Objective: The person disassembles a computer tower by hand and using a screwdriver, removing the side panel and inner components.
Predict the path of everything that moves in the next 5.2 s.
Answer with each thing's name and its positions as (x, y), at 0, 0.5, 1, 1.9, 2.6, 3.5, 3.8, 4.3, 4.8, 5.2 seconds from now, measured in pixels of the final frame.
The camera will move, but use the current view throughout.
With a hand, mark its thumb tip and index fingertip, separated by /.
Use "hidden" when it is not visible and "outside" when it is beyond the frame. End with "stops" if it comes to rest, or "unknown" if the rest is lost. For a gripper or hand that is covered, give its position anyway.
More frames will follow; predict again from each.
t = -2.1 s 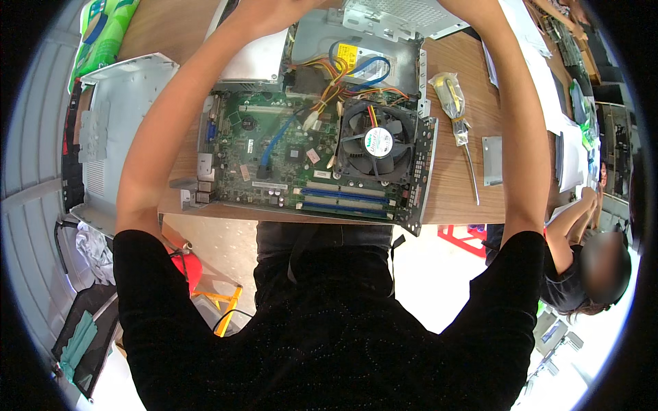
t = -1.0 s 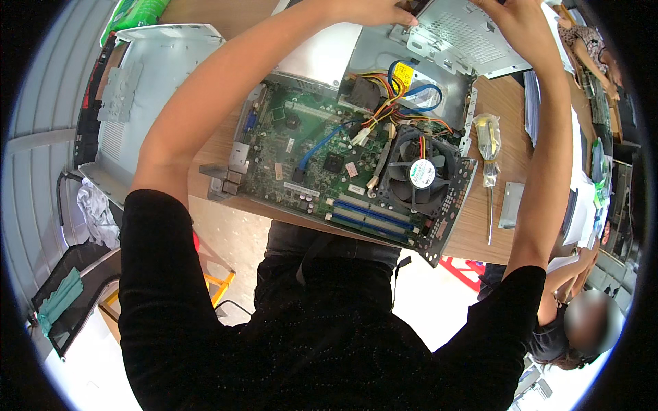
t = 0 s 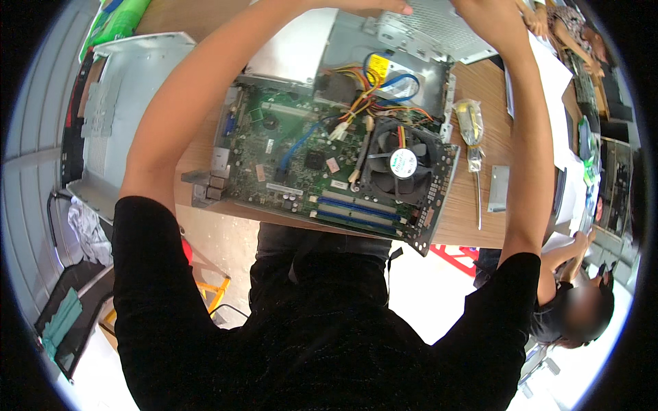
open computer tower chassis: (335, 123) (334, 112) (356, 108) (355, 117) (345, 105) (351, 67) stops
screwdriver with plastic-wrapped yellow handle: (474, 154) (474, 154) (474, 154) (474, 154) (474, 154) (477, 177) (478, 170) (523, 244) (487, 277) (500, 275)
small metal screw: hidden hidden hidden hidden hidden hidden hidden hidden (387, 200) (461, 184)
left hand: (408, 10)/outside (405, 9)/outside outside (205, 124)/(177, 67) (263, 195)/(227, 157) (139, 160)/(136, 153) (154, 134)/(149, 132) (180, 173)/(182, 165) (380, 205)/(386, 193) (448, 181)/(462, 179)
right hand: outside (531, 88)/(534, 77) (415, 228)/(439, 174) (449, 207)/(460, 183) (442, 134)/(451, 108) (473, 179)/(490, 167) (471, 166)/(494, 156) (525, 238)/(534, 220) (496, 302)/(504, 266) (500, 302)/(514, 278)

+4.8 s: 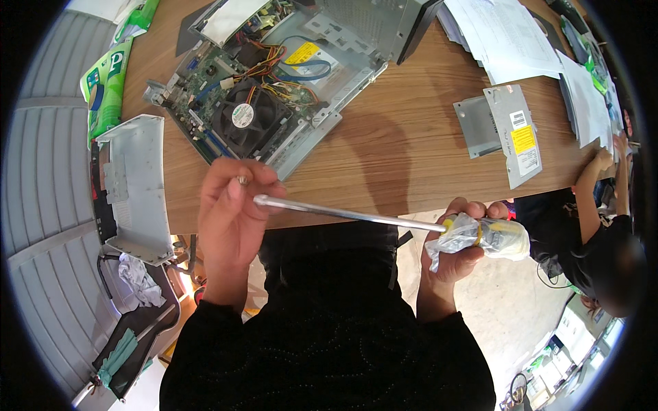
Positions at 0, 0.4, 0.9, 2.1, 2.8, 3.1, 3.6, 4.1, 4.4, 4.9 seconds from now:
screwdriver with plastic-wrapped yellow handle: (452, 232) (484, 225) (478, 217) (472, 206) (456, 174) (448, 168) (451, 143) (459, 137) (460, 137) (455, 136)
small metal screw: (243, 180) (330, 134) (345, 135) (332, 134) (363, 87) (371, 73) (388, 57) stops
left hand: (229, 186)/(245, 175) (310, 138)/(328, 128) (329, 141)/(343, 135) (319, 138)/(329, 130) (356, 90)/(365, 91) (370, 80)/(375, 81) (371, 84)/(372, 74) (446, 29)/outside (446, 13)/(438, 3) (446, 6)/(440, 4)
right hand: (480, 264)/(491, 212) (499, 263)/(519, 224) (489, 254)/(509, 221) (491, 241)/(509, 203) (512, 252)/(499, 186) (476, 231)/(486, 202) (475, 190)/(470, 172) (487, 180)/(482, 164) stops

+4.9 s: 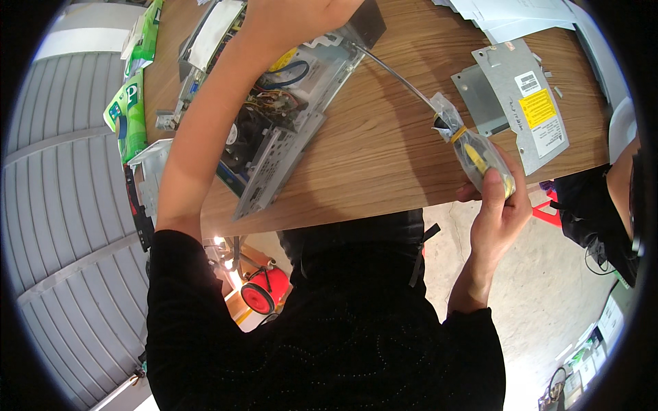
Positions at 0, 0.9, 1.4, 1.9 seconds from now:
screwdriver with plastic-wrapped yellow handle: (444, 117) (451, 105) stops
right hand: (493, 168)/(488, 147) (510, 149)/(500, 134) (513, 150)/(501, 130) (509, 143)/(498, 127)

